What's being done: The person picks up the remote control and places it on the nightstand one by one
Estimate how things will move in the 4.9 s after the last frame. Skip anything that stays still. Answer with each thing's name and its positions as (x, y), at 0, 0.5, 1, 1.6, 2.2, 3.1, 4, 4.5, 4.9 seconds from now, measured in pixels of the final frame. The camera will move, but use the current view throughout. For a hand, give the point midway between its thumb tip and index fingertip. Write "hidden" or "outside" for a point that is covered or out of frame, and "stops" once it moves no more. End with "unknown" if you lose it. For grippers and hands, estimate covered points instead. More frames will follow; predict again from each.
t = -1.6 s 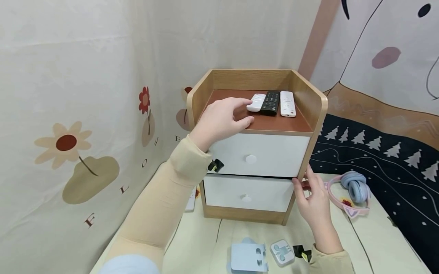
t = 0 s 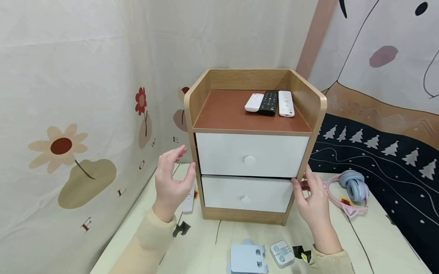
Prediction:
slim white remote control with red button: (189, 199) (189, 199) (189, 199) (189, 196) (189, 197) (189, 197) (190, 190) (187, 165) (179, 143)
left hand: (182, 156) (180, 172) (182, 184) (183, 192) (185, 199) (184, 202) (184, 195) (182, 173) (177, 155)

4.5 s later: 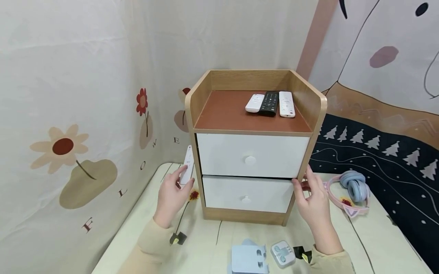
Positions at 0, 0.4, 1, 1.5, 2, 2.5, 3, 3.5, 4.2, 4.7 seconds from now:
slim white remote control with red button: (187, 165) (181, 143) (176, 113) (216, 106) (228, 105) (232, 103) (233, 109) (239, 105) (241, 102) (241, 102)
left hand: (183, 174) (178, 155) (174, 132) (207, 126) (221, 121) (226, 113) (227, 116) (232, 111) (233, 109) (234, 107)

